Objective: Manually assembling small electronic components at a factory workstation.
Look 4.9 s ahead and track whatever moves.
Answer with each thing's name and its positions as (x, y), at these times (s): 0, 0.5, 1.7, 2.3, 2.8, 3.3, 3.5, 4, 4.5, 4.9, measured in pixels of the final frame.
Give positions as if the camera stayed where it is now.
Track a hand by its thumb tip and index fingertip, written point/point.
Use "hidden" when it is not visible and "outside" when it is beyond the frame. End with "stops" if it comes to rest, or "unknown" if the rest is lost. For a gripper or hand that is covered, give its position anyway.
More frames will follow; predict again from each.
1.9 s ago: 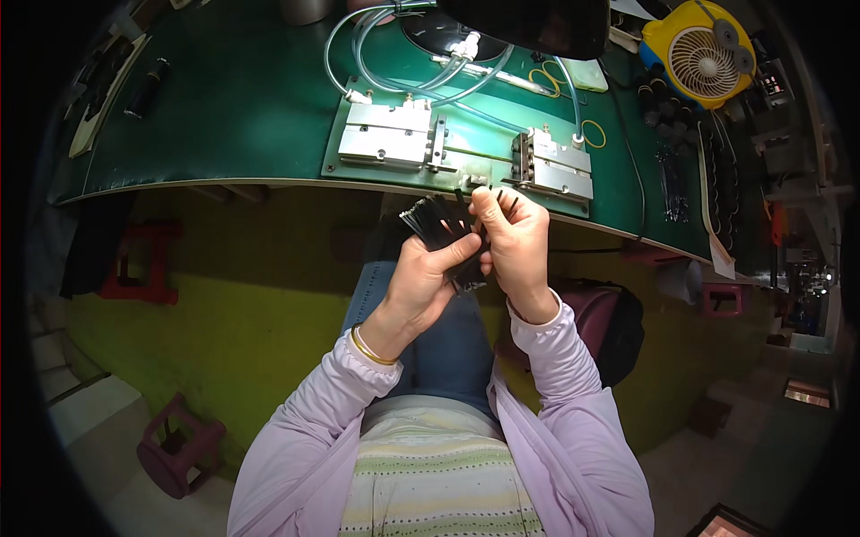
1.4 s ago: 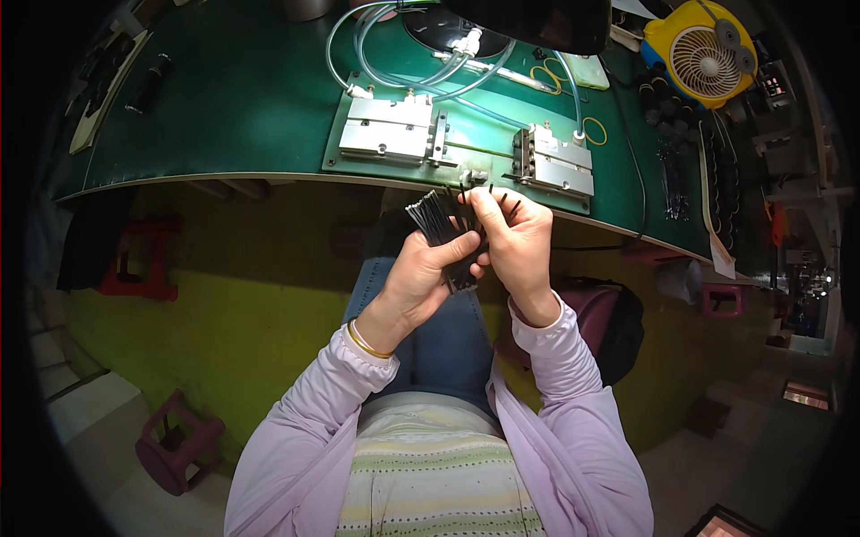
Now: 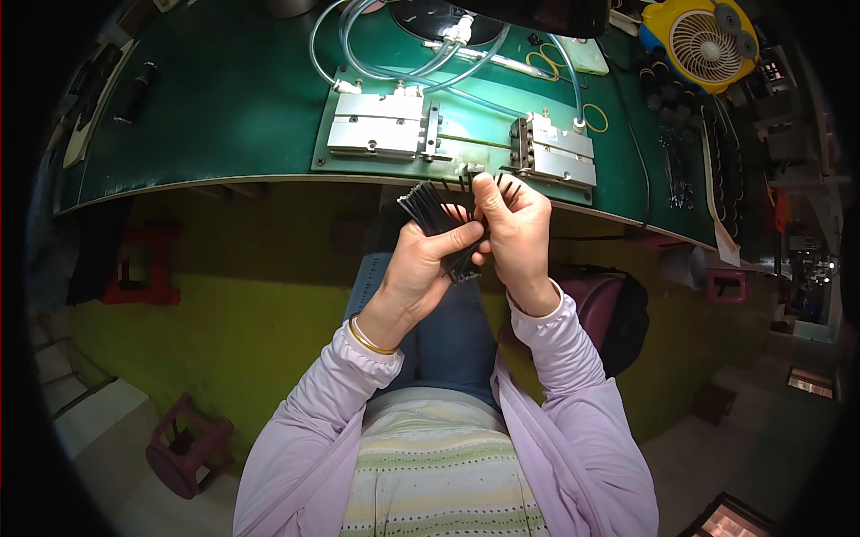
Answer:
small bunch of thin black rods: (504, 196) (504, 199) (505, 200) (494, 213) (495, 213) (497, 211) (497, 211) (494, 214) (496, 210) (499, 206)
left hand: (476, 228)/(472, 222) (475, 230)/(469, 224) (479, 228)/(471, 224) (461, 237)/(468, 224) (464, 231)/(467, 215) (467, 224)/(471, 212) stops

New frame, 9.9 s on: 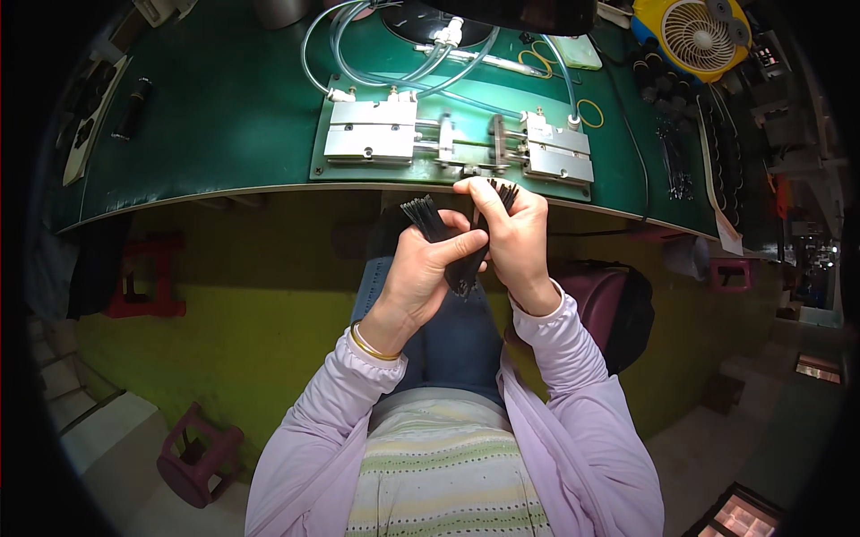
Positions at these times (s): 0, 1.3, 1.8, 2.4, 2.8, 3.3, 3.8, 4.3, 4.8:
bundle of thin black rods: (430, 223) (443, 244) (440, 229) (433, 228) (434, 232) (431, 238) (422, 257) (439, 247) (433, 240)
small bunch of thin black rods: (497, 208) (511, 239) (501, 223) (497, 222) (500, 228) (496, 230) (499, 234) (503, 237) (501, 228)
left hand: (480, 235)/(468, 231) (479, 257)/(485, 242) (472, 239)/(476, 225) (470, 237)/(475, 223) (469, 242)/(474, 228) (467, 243)/(471, 228) (449, 257)/(448, 242) (473, 256)/(478, 242) (471, 246)/(477, 232)
right hand: (475, 181)/(459, 195) (490, 211)/(477, 222) (478, 197)/(468, 203) (475, 195)/(465, 202) (479, 201)/(466, 206) (477, 200)/(463, 211) (476, 218)/(461, 226) (485, 212)/(472, 222) (479, 203)/(466, 213)

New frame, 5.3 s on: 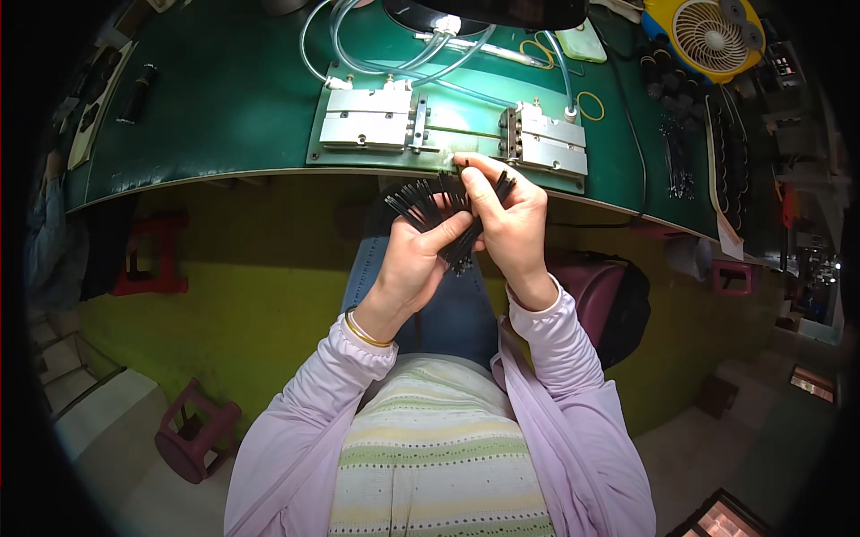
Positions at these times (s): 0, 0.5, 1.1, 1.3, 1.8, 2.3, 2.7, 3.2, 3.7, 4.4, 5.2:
bundle of thin black rods: (423, 208) (424, 207) (419, 200) (418, 198) (410, 206) (409, 204) (415, 206) (415, 200) (404, 209) (409, 210) (416, 207)
small bunch of thin black rods: (492, 203) (493, 201) (487, 197) (490, 191) (476, 196) (476, 189) (485, 196) (488, 187) (469, 190) (477, 194) (488, 196)
right hand: (472, 175)/(459, 164) (471, 174)/(460, 160) (469, 166)/(454, 176) (473, 159)/(456, 170) (459, 165)/(445, 177) (456, 166)/(444, 175) (462, 171)/(449, 179) (465, 166)/(452, 176) (452, 167)/(441, 177) (458, 174)/(447, 186) (469, 166)/(453, 175)

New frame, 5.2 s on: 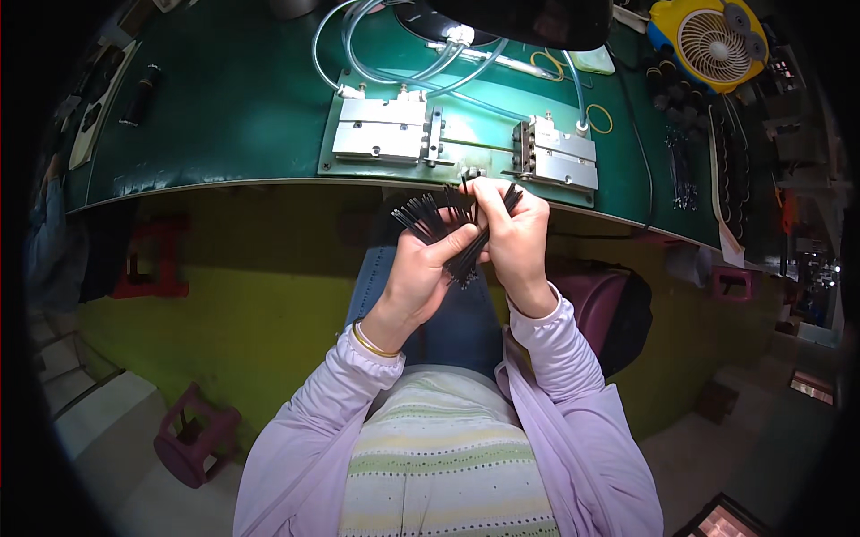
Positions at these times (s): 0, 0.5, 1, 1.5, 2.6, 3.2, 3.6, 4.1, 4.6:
bundle of thin black rods: (427, 222) (430, 222) (424, 222) (423, 221) (424, 214) (429, 211) (420, 219) (397, 279) (378, 276)
small bunch of thin black rods: (500, 212) (503, 211) (502, 217) (502, 211) (504, 209) (508, 204) (504, 216) (675, 164) (672, 159)
left hand: (469, 230)/(474, 214) (472, 229)/(478, 215) (469, 230)/(472, 218) (470, 230)/(471, 218) (472, 221)/(471, 212) (477, 217)/(478, 213) (470, 229)/(471, 224) (407, 274)/(415, 278) (389, 267)/(398, 279)
right hand: (481, 181)/(465, 190) (484, 179)/(468, 195) (479, 185)/(463, 195) (484, 180)/(468, 191) (485, 178)/(467, 187) (488, 176)/(474, 192) (477, 190)/(461, 199) (672, 133)/(667, 143) (679, 101)/(698, 83)

